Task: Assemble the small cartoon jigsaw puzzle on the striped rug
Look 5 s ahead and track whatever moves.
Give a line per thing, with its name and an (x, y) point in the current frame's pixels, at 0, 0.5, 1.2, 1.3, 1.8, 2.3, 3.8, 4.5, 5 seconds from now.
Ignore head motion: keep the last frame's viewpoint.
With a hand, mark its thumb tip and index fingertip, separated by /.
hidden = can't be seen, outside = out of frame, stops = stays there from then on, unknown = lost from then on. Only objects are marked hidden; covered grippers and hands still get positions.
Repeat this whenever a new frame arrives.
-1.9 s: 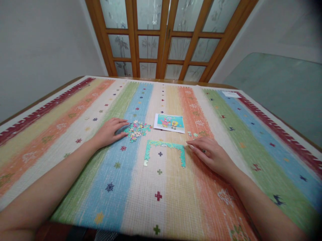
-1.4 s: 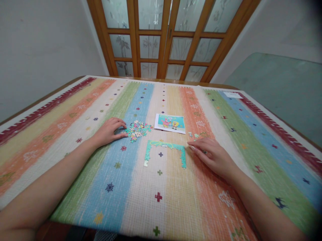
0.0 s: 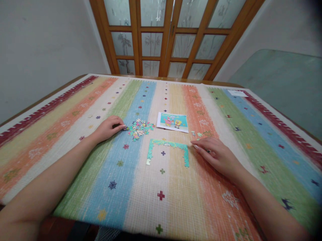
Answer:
left hand: (126, 127)/(124, 129) (123, 127)/(119, 129) (129, 129)/(129, 128) (129, 129)/(129, 128) (128, 126)/(127, 127) (127, 126)/(126, 125) (132, 134)/(137, 125) (125, 127)/(132, 123) (122, 126)/(130, 117)

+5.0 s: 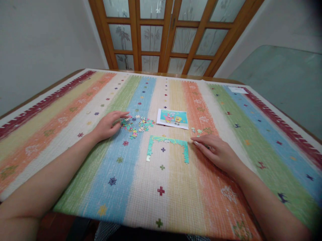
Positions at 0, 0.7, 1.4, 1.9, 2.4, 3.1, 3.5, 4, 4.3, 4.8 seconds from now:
left hand: (121, 122)/(130, 114) (132, 132)/(139, 127) (134, 134)/(143, 128) (132, 132)/(137, 129) (137, 138)/(145, 130) (140, 139)/(144, 130) (141, 140)/(147, 131) (138, 137)/(144, 131) (133, 128)/(136, 124) (131, 123)/(134, 120)

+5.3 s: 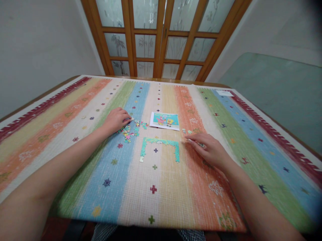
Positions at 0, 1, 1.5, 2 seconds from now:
left hand: (131, 120)/(131, 120) (127, 130)/(127, 126) (125, 125)/(125, 123) (126, 128)/(124, 129)

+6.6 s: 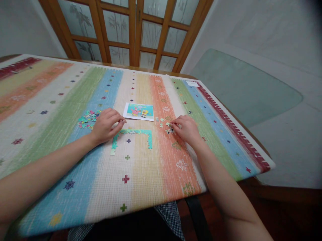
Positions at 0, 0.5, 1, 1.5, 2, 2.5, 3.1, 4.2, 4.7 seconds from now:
small green patterned jigsaw piece: (162, 120) (162, 120) (162, 119) (162, 120) (157, 126) (160, 126) (167, 122) (173, 123) hidden
right hand: (171, 123)/(170, 125) (169, 121)/(166, 120) (163, 120)/(163, 119) (162, 118)/(165, 118) (156, 125)/(159, 125) (159, 126)/(163, 126) (166, 121)/(169, 123) (174, 123)/(173, 123) (168, 124)/(170, 126)

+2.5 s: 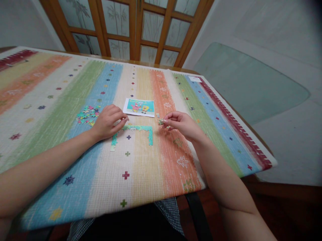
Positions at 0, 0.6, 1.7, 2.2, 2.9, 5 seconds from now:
small green patterned jigsaw piece: (161, 122) (168, 118) (174, 120) hidden hidden hidden
left hand: (126, 119)/(126, 121) (127, 119)/(126, 121) (126, 119)/(125, 121) (126, 119)/(125, 121) (121, 112)/(122, 114) unknown
right hand: (160, 122)/(164, 122) (167, 117)/(170, 119) (175, 119)/(174, 120) (169, 121)/(171, 122) (171, 120)/(169, 121) (172, 116)/(171, 118)

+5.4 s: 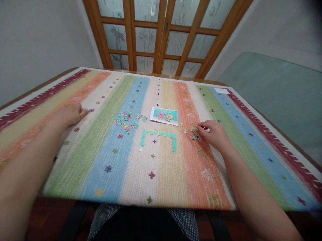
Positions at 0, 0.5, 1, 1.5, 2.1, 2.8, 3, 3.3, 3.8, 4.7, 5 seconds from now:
small pale green jigsaw edge piece: (195, 125) (192, 128) (166, 145) (173, 151) (174, 153) stops
left hand: (93, 112)/(81, 112) (124, 118)/(117, 123) (164, 147)/(159, 155) (171, 153)/(167, 158) (163, 168)/(171, 164) (169, 174)/(172, 156) (169, 173)/(172, 155) (169, 173)/(172, 155) (171, 169)/(174, 150) stops
right hand: (197, 126)/(195, 128) (193, 125)/(192, 129) (167, 143)/(168, 150) (174, 149)/(177, 155) (174, 151)/(178, 155) (176, 174)/(174, 161) (176, 174)/(175, 161) (179, 165)/(176, 158) (177, 157)/(175, 156) (178, 159)/(174, 156) (178, 162)/(176, 157)

